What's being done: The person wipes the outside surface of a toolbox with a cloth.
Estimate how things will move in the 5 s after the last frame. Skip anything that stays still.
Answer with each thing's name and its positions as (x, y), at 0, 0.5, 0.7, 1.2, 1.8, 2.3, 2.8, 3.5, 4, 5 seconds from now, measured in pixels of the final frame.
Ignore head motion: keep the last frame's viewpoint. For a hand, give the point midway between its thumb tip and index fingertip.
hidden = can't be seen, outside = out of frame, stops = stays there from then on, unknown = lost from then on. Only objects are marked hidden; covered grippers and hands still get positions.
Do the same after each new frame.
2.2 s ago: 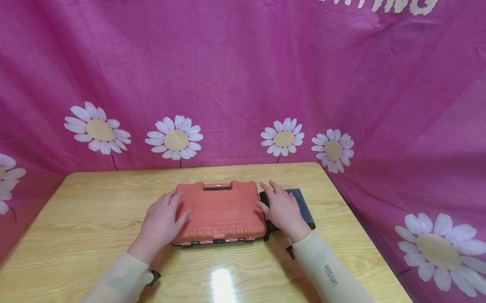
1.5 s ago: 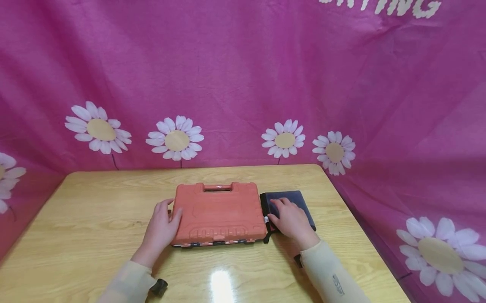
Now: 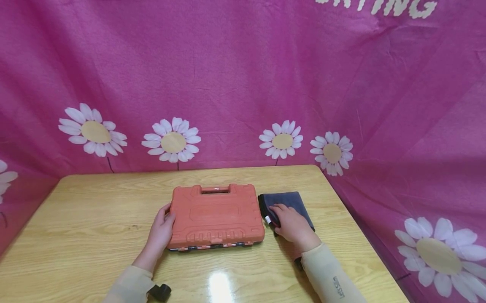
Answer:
dark grey folded cloth: (286, 211) (285, 210) (284, 210) (282, 206) (268, 193) (230, 186) (212, 192) (203, 192) (202, 198) (206, 219)
right hand: (273, 214) (279, 211) (281, 210) (284, 202) (271, 179) (229, 180) (203, 192) (193, 200) (192, 209) (193, 229)

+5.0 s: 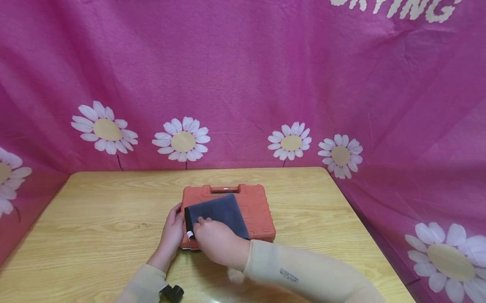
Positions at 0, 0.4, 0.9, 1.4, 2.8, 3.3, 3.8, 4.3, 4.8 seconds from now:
dark grey folded cloth: (217, 219) (219, 229) (220, 222) (222, 208) (236, 190) (238, 199) (240, 216) (242, 229) (240, 222)
right hand: (204, 229) (204, 240) (209, 231) (212, 215) (227, 196) (226, 205) (229, 223) (231, 237) (231, 228)

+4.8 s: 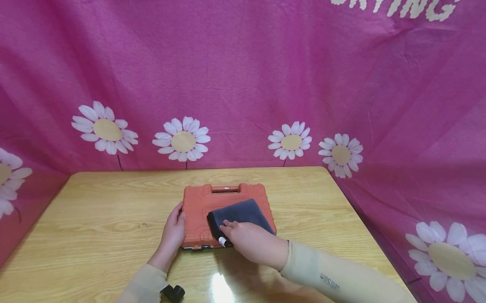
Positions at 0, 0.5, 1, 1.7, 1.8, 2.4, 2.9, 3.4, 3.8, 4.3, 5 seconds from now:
dark grey folded cloth: (241, 221) (244, 205) (251, 192) (255, 184) (255, 184) (257, 190) (258, 204) (260, 222) (263, 232) (260, 225) (265, 208)
right hand: (232, 228) (234, 208) (241, 194) (246, 187) (246, 186) (246, 192) (248, 208) (251, 228) (254, 243) (257, 232) (259, 205)

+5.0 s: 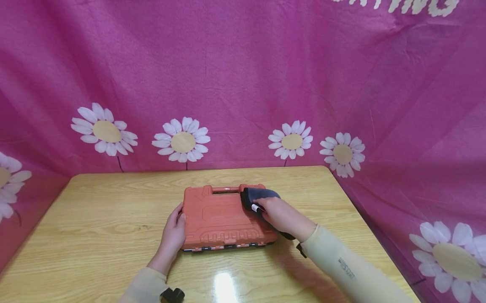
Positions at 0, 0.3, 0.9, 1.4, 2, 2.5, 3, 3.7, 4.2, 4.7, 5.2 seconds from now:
dark grey folded cloth: (266, 209) (267, 199) (267, 196) (266, 198) (268, 215) (270, 224) (271, 231) (274, 220) (262, 178) (237, 166) (208, 175)
right hand: (259, 205) (260, 195) (261, 190) (261, 198) (263, 220) (263, 229) (264, 238) (273, 209) (269, 164) (241, 156) (214, 170)

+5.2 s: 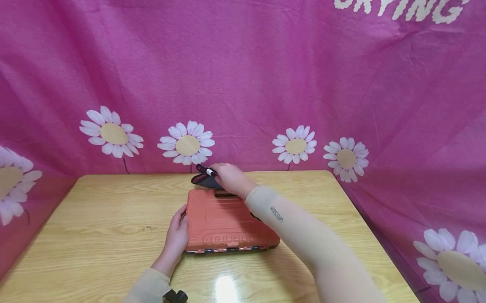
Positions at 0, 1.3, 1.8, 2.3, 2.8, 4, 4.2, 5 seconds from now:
dark grey folded cloth: (212, 178) (208, 184) (213, 185) (222, 185) (229, 185) (248, 184) (252, 184) (267, 188)
right hand: (218, 173) (215, 187) (221, 186) (229, 188) (235, 187) (254, 183) (259, 183) (269, 186)

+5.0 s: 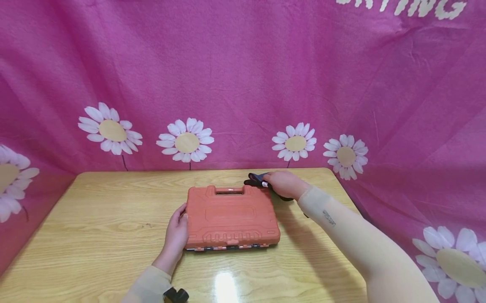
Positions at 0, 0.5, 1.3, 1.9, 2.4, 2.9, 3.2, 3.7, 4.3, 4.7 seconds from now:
dark grey folded cloth: (267, 185) (276, 192) (283, 207) (289, 222) (289, 223) (292, 231) (294, 237) (295, 241) (294, 243) (296, 249)
right hand: (268, 184) (273, 185) (280, 198) (285, 216) (284, 216) (288, 227) (290, 234) (293, 241) (293, 241) (292, 245)

